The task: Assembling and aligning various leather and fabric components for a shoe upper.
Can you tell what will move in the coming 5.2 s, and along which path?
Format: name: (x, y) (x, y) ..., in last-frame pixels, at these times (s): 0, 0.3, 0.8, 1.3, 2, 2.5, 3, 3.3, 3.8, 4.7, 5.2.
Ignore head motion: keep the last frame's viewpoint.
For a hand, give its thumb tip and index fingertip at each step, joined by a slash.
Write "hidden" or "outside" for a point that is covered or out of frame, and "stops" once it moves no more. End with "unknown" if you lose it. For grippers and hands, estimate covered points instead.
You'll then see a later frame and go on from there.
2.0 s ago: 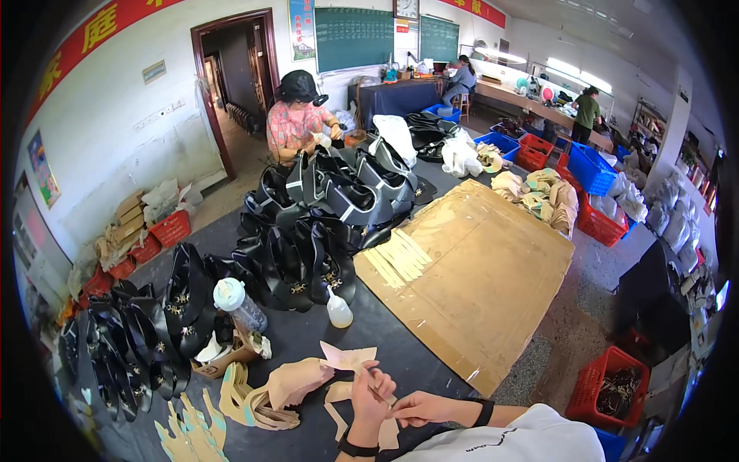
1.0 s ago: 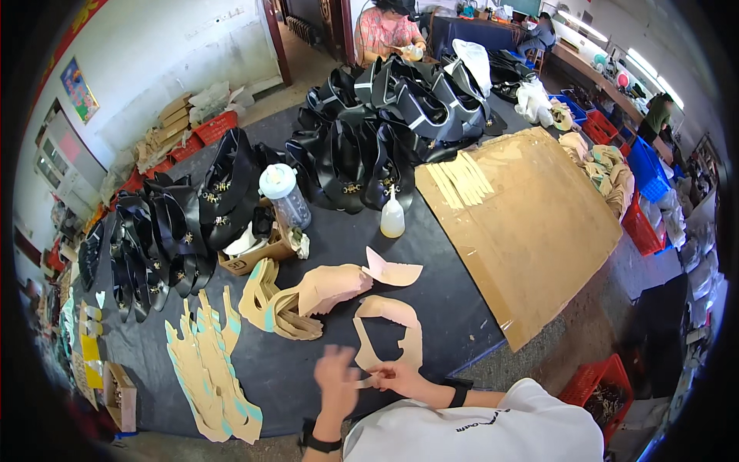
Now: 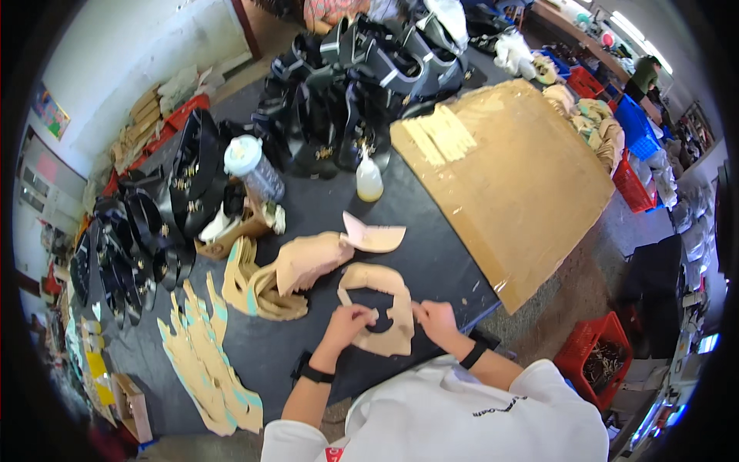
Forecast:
tan curved leather heel piece: (388, 342) (388, 342) (386, 345) (382, 347) (379, 346) (372, 341) (370, 340) (373, 342) (375, 342) (375, 352) (348, 371)
narrow tan leather strap: (376, 314) (382, 313) (388, 316) (387, 317) (385, 318) (376, 315) (353, 321) (351, 321) (354, 323) (350, 325) (334, 336)
left hand: (372, 316)/(372, 316) (375, 313)/(375, 313) (382, 316)/(381, 318) (382, 316)/(382, 320) (380, 318)/(380, 320) (369, 317)/(360, 318) (326, 330)/(316, 325) (362, 346)/(343, 338) (372, 345)/(363, 344) (357, 352)/(357, 352) (323, 364)/(318, 359)
right hand: (414, 310)/(421, 314) (408, 320)/(401, 308) (406, 328)/(396, 313) (401, 330)/(396, 314) (398, 334)/(394, 314) (396, 329)/(392, 312) (399, 337)/(392, 320) (397, 335)/(389, 314) (398, 336)/(390, 316) (396, 338)/(392, 328) (360, 269)/(365, 244)

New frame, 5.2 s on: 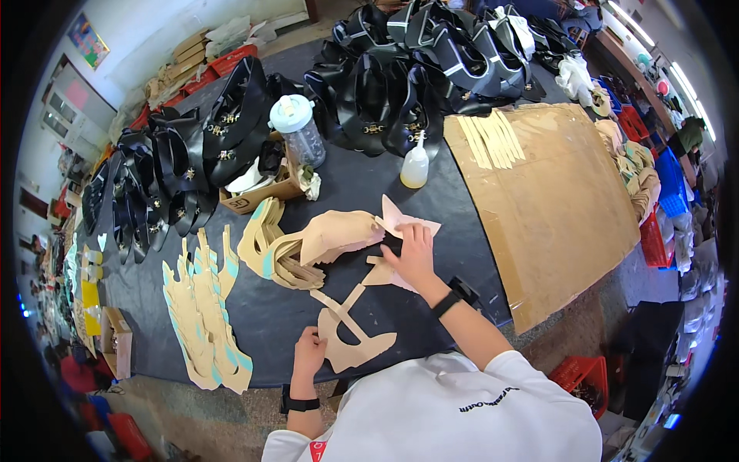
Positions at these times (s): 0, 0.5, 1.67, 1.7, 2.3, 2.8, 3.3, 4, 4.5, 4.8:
tan curved leather heel piece: (345, 352) (358, 351) (364, 351) (365, 353) (370, 352) (373, 351) (373, 351) (376, 351) (347, 329) (342, 332)
narrow tan leather strap: (341, 314) (320, 300) (326, 295) (327, 296) (332, 296) (338, 298) (337, 297) (337, 296) (340, 293) (359, 307)
pinkish leather toe piece: (389, 275) (382, 273) (420, 274) (421, 274) (416, 280) (417, 278) (418, 277) (421, 276) (421, 276) (415, 270)
left hand: (323, 340)/(319, 334) (354, 297)/(349, 289) (368, 293)/(368, 296) (369, 294)/(369, 297) (377, 295)/(376, 296) (383, 298)/(381, 300) (381, 298)/(379, 300) (382, 298)/(380, 302) (388, 319)/(385, 307) (376, 362)/(382, 352)
right hand: (385, 254)/(396, 231) (387, 277)/(395, 255) (408, 299)/(405, 290) (410, 299)/(406, 289) (411, 306)/(398, 293) (410, 309)/(397, 293) (408, 311)/(396, 292) (402, 312)/(392, 294) (409, 316)/(395, 297) (413, 295)/(403, 277)

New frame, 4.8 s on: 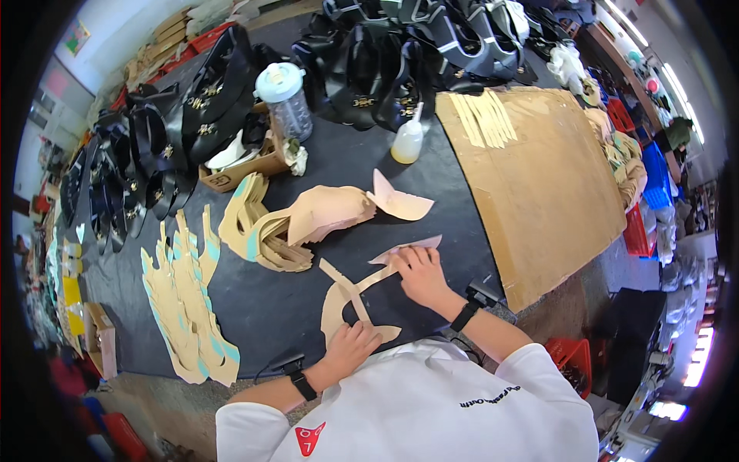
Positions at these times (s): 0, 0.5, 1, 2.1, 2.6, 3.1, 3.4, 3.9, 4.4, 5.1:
tan curved leather heel piece: (335, 315) (243, 263) (244, 222) (222, 225) stops
narrow tan leather strap: (348, 288) (309, 284) (294, 248) hidden (278, 251) stops
pinkish leather toe piece: (408, 248) (359, 251) (322, 212) (328, 210) stops
left hand: (369, 345)/(375, 334) (247, 263)/(254, 257) (234, 201)/(235, 196) (280, 263)/(277, 263) (385, 333)/(388, 329) (215, 226)/(216, 226) (207, 232)/(208, 233) (334, 249)/(341, 257) (370, 277)/(371, 271) (335, 259)/(339, 248)
right hand: (405, 275)/(395, 256) (366, 237)/(354, 236) (323, 199)/(313, 191) (280, 257)/(288, 256) (285, 351)/(285, 316) (285, 301)/(277, 311) (293, 331)/(283, 327) (312, 354)/(278, 334) (327, 357)/(307, 339) (293, 349)/(290, 341)

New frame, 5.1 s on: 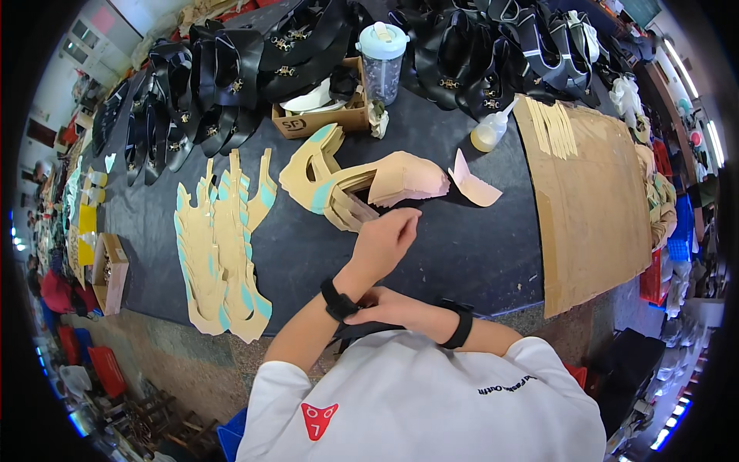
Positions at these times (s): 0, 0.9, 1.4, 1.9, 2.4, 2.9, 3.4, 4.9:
tan curved leather heel piece: hidden hidden hidden hidden (265, 184) (216, 180) (153, 211) (513, 266)
left hand: (416, 226)/(422, 216) (408, 222)/(407, 220) (410, 217)/(414, 220) (388, 223)/(394, 225) (270, 211)/(263, 205) (225, 195)/(224, 195) (170, 234)/(170, 210) (550, 321)/(547, 328)
right hand: (349, 312)/(342, 304) (369, 316)/(375, 290) (371, 318)/(365, 284) (372, 315)/(361, 278) (387, 241)/(384, 231) (270, 218)/(261, 195) (277, 196)/(248, 198) (485, 316)/(462, 304)

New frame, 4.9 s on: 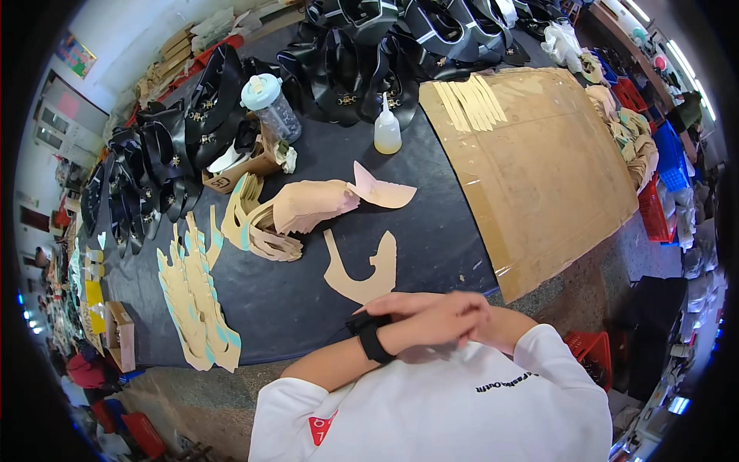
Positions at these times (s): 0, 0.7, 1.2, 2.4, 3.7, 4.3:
tan curved leather heel piece: (363, 281) (363, 281) (378, 266) (341, 258) (375, 285) (372, 290)
narrow tan leather strap: hidden hidden hidden (401, 246) (339, 260) (339, 262)
left hand: (483, 309)/(486, 317) (416, 226)/(415, 225) (368, 280)/(366, 270) (410, 264)/(411, 246) (362, 268)/(363, 269) (363, 268)/(362, 268)
right hand: (403, 317)/(376, 309) (379, 323)/(378, 297) (460, 206)/(454, 196) (411, 236)/(414, 216) (393, 278)/(389, 266) (384, 289)/(376, 268)

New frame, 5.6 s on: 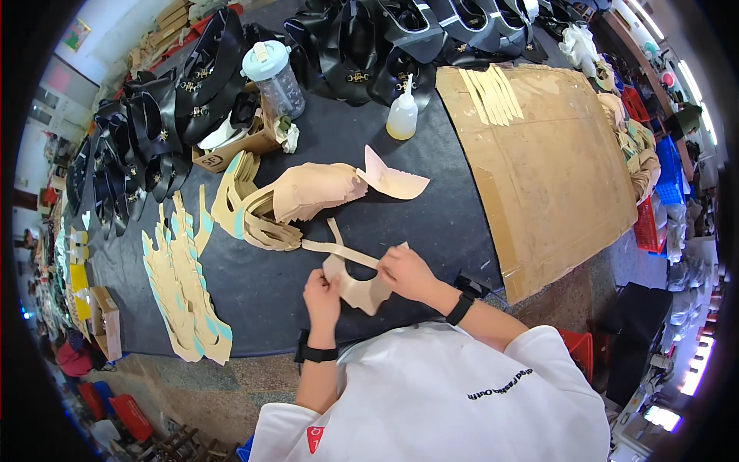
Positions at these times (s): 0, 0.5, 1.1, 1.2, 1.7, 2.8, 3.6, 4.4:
tan curved leather heel piece: (363, 292) (351, 296) (365, 284) (365, 284) (347, 296) (339, 313) stops
narrow tan leather strap: (341, 251) (348, 271) (307, 260) (307, 260) (333, 264) (295, 260) stops
pinkish leather toe piece: (394, 180) (394, 180) (394, 180) (394, 180) (394, 180) (382, 233) stops
left hand: (337, 278)/(330, 276) (324, 258)/(328, 251) (343, 249)/(351, 242) (345, 248)/(353, 242) (323, 277)/(304, 265) (336, 261)/(332, 262) (345, 256)/(343, 258) (346, 261)/(342, 259)
right hand: (384, 272)/(383, 269) (357, 319)/(350, 318) (347, 329)/(338, 332) (347, 329)/(337, 332) (376, 271)/(369, 268) (376, 263)/(369, 250) (378, 269)/(364, 252) (366, 272)/(357, 253)

